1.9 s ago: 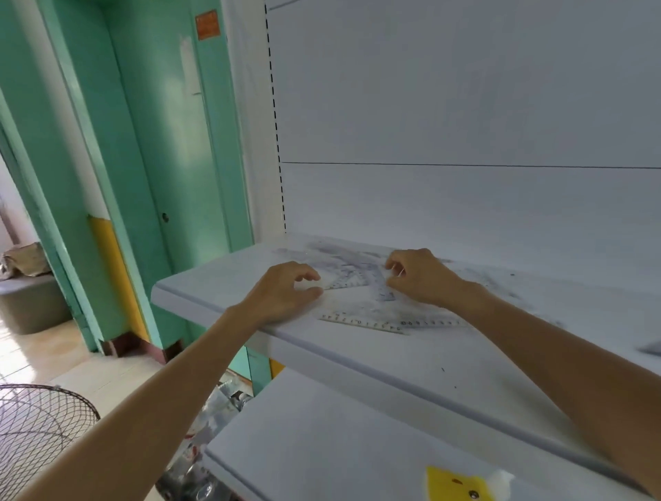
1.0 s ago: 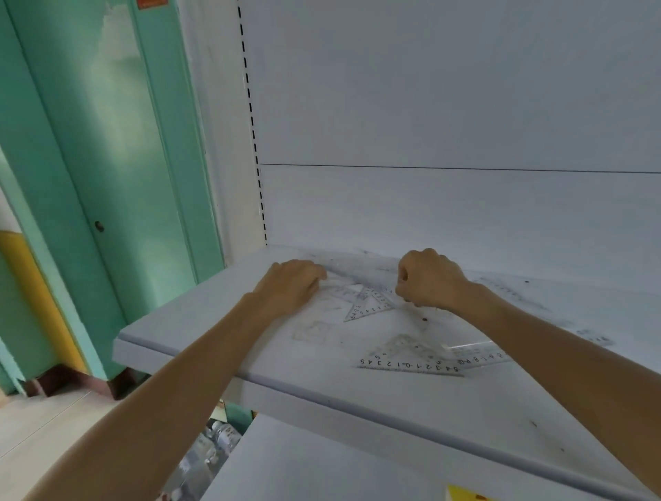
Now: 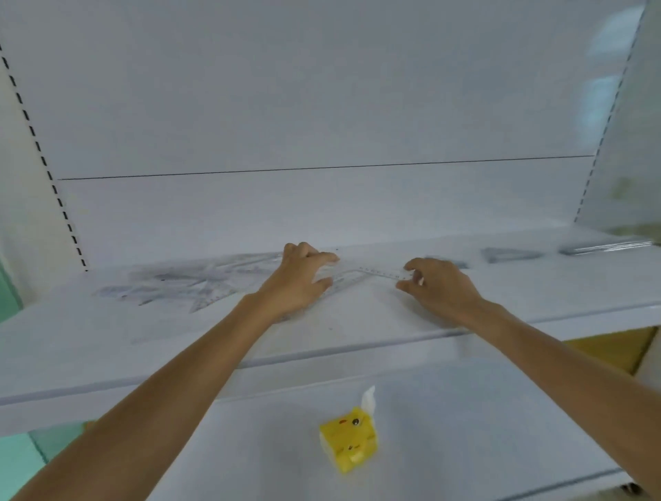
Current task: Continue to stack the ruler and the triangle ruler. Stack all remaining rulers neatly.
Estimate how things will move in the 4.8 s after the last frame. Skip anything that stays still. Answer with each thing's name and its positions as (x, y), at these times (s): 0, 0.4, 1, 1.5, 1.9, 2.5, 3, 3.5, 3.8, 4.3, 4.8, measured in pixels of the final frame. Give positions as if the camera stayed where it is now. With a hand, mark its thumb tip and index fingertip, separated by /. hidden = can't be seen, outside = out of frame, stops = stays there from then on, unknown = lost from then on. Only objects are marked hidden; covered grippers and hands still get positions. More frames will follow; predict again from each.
clear straight ruler: (378, 273) (501, 256) (597, 224) (594, 243) (605, 244) (613, 242) stops
clear long triangle ruler: (328, 264) (443, 250) (536, 249) (519, 246) (507, 246) (511, 246) (506, 253) stops
clear straight ruler: (330, 285) (330, 285) (330, 285) (330, 285) (330, 285) (330, 285) (330, 285) (330, 285) (330, 285) (330, 285) (293, 286)
clear long triangle ruler: hidden hidden hidden hidden hidden hidden hidden hidden hidden (319, 271) (305, 273)
left hand: (333, 276)/(340, 253) (464, 268)/(446, 243) (574, 256)/(541, 243) (551, 245)/(520, 238) (533, 252)/(506, 230) (537, 247)/(516, 239) (527, 256)/(507, 235) (460, 251)/(456, 247) (333, 282)/(336, 276) (324, 299)/(305, 284) (282, 288)/(281, 276)
right hand: (397, 278)/(402, 264) (523, 261)/(519, 249) (636, 227)/(629, 220) (615, 238)/(597, 233) (610, 241)/(591, 231) (584, 274)/(560, 267) (582, 275)/(558, 268) (504, 243)/(495, 239) (398, 245)/(390, 241) (334, 265)/(329, 252) (313, 269)/(306, 264)

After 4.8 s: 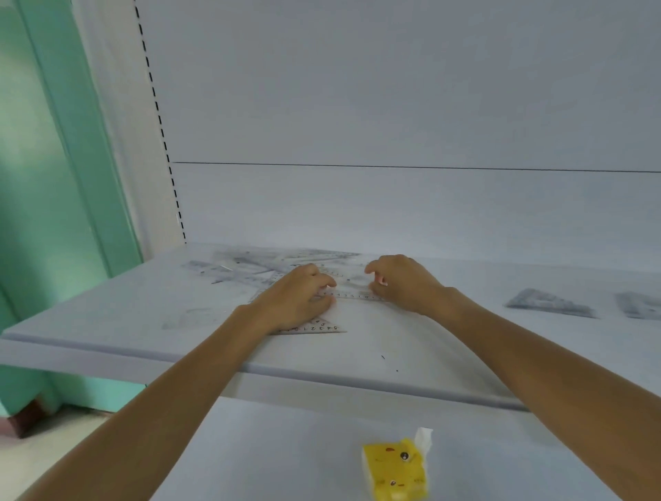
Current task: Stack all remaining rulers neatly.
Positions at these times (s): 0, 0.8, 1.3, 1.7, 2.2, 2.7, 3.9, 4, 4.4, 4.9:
clear straight ruler: (349, 293) (394, 260) (542, 265) (592, 273) outside outside outside stops
clear long triangle ruler: (364, 282) (478, 237) outside outside (658, 307) stops
left hand: (335, 295)/(338, 281) (366, 276)/(359, 259) (530, 283)/(516, 269) (592, 291)/(583, 283) outside/(660, 263) outside outside outside (472, 320)/(475, 319) (314, 324)/(306, 313)
right hand: (374, 280)/(367, 273) (496, 243)/(488, 249) outside outside outside outside outside outside (538, 276)/(520, 260) (404, 278)/(399, 264)

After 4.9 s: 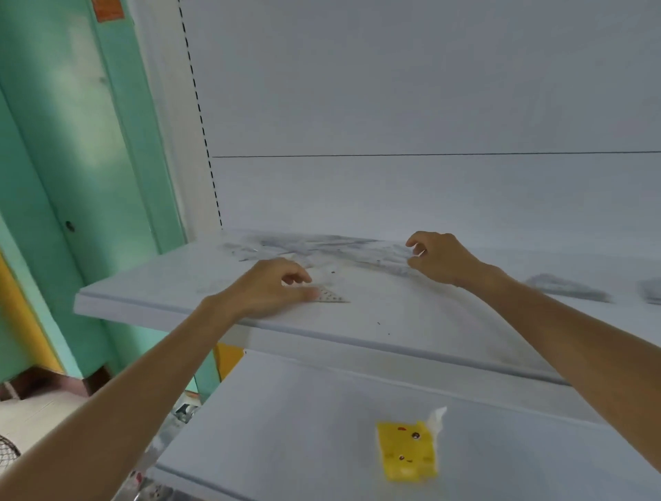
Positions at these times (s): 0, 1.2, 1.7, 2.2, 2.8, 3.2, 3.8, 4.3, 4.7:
clear isosceles triangle ruler: (322, 295) (315, 281) (311, 299) (316, 296) (440, 268) (584, 285) (565, 279) (573, 252) (564, 269)
clear long triangle ruler: (390, 264) (366, 255) (372, 258) (363, 256) (539, 245) outside outside outside outside
left hand: (319, 292)/(314, 284) (328, 284)/(314, 279) (325, 324)/(332, 296) (299, 299)/(330, 286) (441, 283)/(439, 241) (593, 306)/(574, 265) (571, 293)/(551, 266) (578, 264)/(565, 242) (571, 280)/(558, 250)
right hand: (409, 258)/(407, 246) (389, 258)/(391, 270) (378, 255)/(387, 271) (366, 249)/(370, 256) (536, 249)/(535, 233) outside outside (618, 329)/(594, 316) (614, 328)/(590, 313)

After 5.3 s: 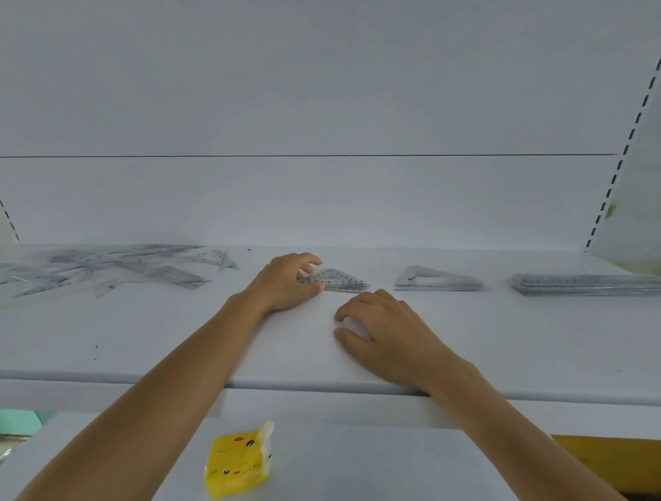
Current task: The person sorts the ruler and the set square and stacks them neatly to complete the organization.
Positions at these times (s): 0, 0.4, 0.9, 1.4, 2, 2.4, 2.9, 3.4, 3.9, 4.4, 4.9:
clear straight ruler: hidden hidden (71, 287) (46, 289) (37, 278) (82, 243) (288, 241) (353, 248) (417, 228) (607, 250) (632, 270)
clear long triangle ruler: hidden hidden hidden (147, 266) (135, 268) (194, 241) (404, 246) (432, 276) stops
left hand: (323, 283)/(323, 263) (286, 275)/(292, 260) (43, 299)/(51, 284) (27, 300)/(37, 287) (22, 287)/(36, 273) (57, 259)/(83, 244) (271, 253)/(274, 241) (317, 260)/(316, 251) (383, 239)/(385, 246) (553, 258)/(543, 245) (591, 278)/(577, 267)
right hand: (332, 322)/(329, 311) (315, 307)/(317, 297) (173, 274)/(178, 264) (158, 271)/(180, 275) (148, 257)/(155, 254) (208, 243)/(216, 236) (420, 252)/(416, 240) (438, 278)/(427, 266) (490, 279)/(472, 267) (555, 314)/(530, 305) (564, 309)/(536, 302)

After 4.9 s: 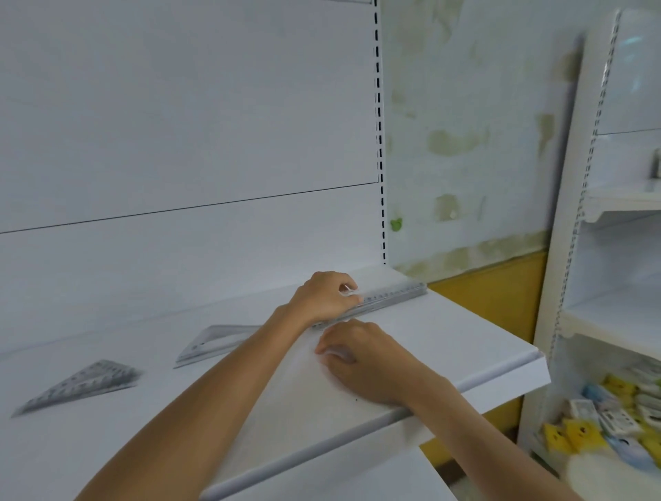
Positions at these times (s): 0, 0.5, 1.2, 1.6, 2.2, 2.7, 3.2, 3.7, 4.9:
left hand: (361, 298)/(356, 288) (368, 292)/(358, 282) outside outside outside outside outside outside outside
right hand: (326, 344)/(310, 340) (331, 345)/(314, 343) (88, 373)/(83, 347) outside outside outside outside outside outside

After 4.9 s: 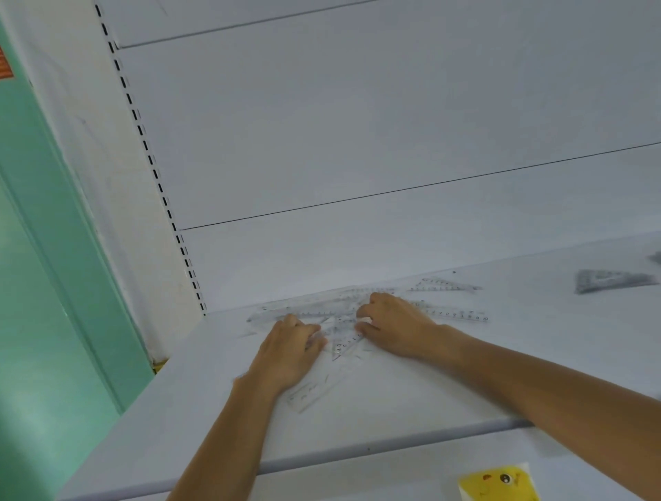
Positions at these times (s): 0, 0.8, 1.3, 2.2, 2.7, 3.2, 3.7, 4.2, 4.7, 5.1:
clear straight ruler: (325, 322) (316, 303) (373, 274) outside outside outside outside outside outside outside
clear long triangle ruler: (356, 312) (359, 305) (476, 269) outside outside outside outside outside stops
left hand: (324, 332)/(321, 322) (302, 319)/(300, 322) (375, 299)/(367, 287) outside outside outside/(636, 252) outside/(637, 255) outside outside outside
right hand: (356, 318)/(358, 318) (356, 309)/(368, 290) (490, 271)/(479, 255) outside outside outside outside outside outside outside

